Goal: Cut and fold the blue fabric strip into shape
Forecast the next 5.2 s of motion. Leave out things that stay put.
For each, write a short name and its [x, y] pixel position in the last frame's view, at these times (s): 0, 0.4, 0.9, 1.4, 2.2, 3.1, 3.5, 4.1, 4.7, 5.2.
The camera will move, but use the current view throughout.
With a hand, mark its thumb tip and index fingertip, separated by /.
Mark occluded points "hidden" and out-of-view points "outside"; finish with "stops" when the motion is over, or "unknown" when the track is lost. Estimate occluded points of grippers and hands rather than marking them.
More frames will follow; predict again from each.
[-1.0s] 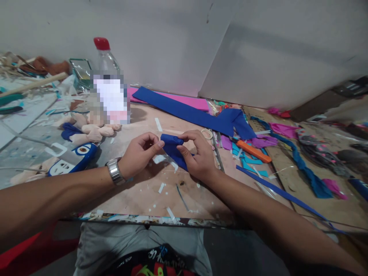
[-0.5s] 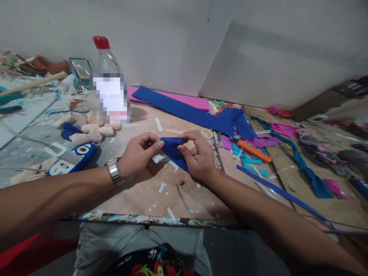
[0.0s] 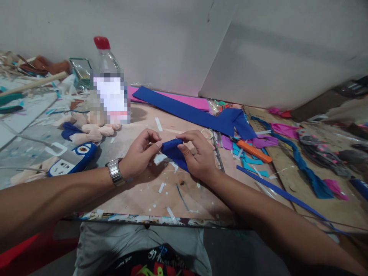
small blue fabric piece: [174, 152] [169, 163] stops
left hand: [165, 142]/[160, 142] [171, 154]/[169, 146] [168, 144]/[166, 142] [168, 149]/[169, 144] [168, 153]/[176, 140] [167, 149]/[172, 138] [168, 155]/[179, 138] [170, 156]/[172, 135] [166, 145]/[166, 134] [166, 145]/[167, 136]
right hand: [178, 145]/[175, 139] [170, 157]/[163, 148] [170, 153]/[171, 149] [172, 153]/[172, 153] [170, 158]/[160, 150] [171, 154]/[170, 152] [170, 155]/[166, 150] [169, 155]/[164, 150] [169, 155]/[171, 150] [169, 154]/[171, 152]

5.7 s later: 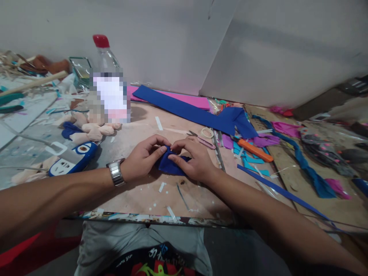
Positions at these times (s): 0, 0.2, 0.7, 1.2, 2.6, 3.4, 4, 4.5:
left hand: [168, 147]/[170, 147] [169, 148]/[170, 148] [171, 151]/[171, 148] [171, 152]/[170, 148] [169, 150]/[170, 143] [171, 151]/[169, 147] stops

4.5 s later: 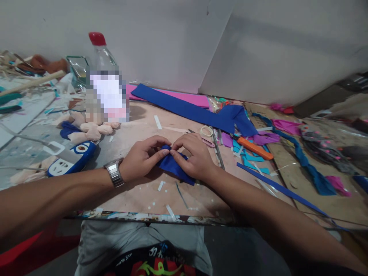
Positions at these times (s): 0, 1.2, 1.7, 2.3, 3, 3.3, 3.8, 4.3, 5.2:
small blue fabric piece: [173, 165] [169, 162] [171, 163] [171, 167] [165, 162] [166, 156] [170, 153] [170, 153] [171, 161]
left hand: [169, 151]/[170, 146] [165, 146]/[166, 142] [165, 147]/[169, 144] [165, 148]/[169, 146] [167, 149]/[166, 136] [163, 140]/[155, 137] [161, 140]/[153, 142] [159, 136]/[155, 142] [167, 149]/[165, 143]
right hand: [171, 151]/[174, 153] [167, 153]/[170, 150] [169, 151]/[171, 152] [168, 153]/[173, 154] [172, 151]/[167, 146] [176, 146]/[172, 141] [180, 142]/[176, 137] [180, 144]/[175, 139] [172, 150]/[165, 141]

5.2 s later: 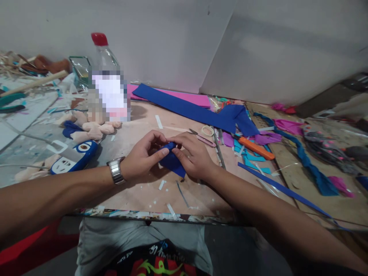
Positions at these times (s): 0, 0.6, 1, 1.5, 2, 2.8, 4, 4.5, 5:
small blue fabric piece: [172, 160] [168, 159] [170, 157] [171, 156] [170, 158] [172, 159] [167, 166] [171, 158] [170, 156]
left hand: [168, 149]/[166, 143] [168, 146]/[164, 142] [167, 142]/[166, 141] [171, 150]/[169, 143] [168, 144]/[166, 140] [169, 149]/[171, 143] [165, 164]/[177, 133] [169, 152]/[170, 138] [167, 145]/[166, 141]
right hand: [173, 149]/[166, 141] [168, 157]/[165, 141] [170, 151]/[171, 148] [171, 148]/[173, 149] [170, 151]/[172, 148] [170, 149]/[172, 149] [166, 160]/[159, 154] [171, 150]/[165, 145] [171, 148]/[172, 146]

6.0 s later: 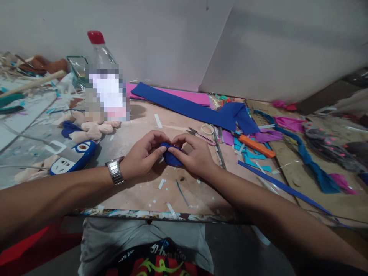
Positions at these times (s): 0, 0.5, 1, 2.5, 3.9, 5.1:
small blue fabric piece: [171, 157] [171, 157] [170, 160] [166, 147] [170, 153] [171, 147]
left hand: [168, 148]/[168, 141] [167, 148]/[172, 136] [168, 149]/[167, 126] [166, 157]/[174, 138] [173, 160]/[174, 167] [169, 150]/[168, 149]

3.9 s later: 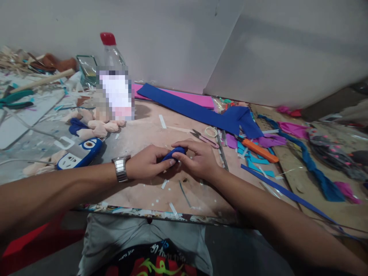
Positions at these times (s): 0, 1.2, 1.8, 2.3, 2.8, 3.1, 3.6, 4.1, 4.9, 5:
small blue fabric piece: [174, 153] [176, 148] [176, 146] [173, 142] [172, 137] stops
left hand: [178, 161]/[177, 168] [174, 150]/[173, 150] [174, 152]/[174, 152] [174, 150]/[172, 153] [174, 143]/[167, 154] [176, 142]/[167, 155] [175, 147]/[171, 155] [175, 151]/[175, 154] stops
right hand: [172, 154]/[171, 146] [177, 150]/[176, 152] [175, 148]/[175, 150] [174, 149]/[172, 147] [178, 148]/[180, 143] [179, 148]/[171, 145] [176, 149]/[170, 148] [173, 149]/[174, 147] stops

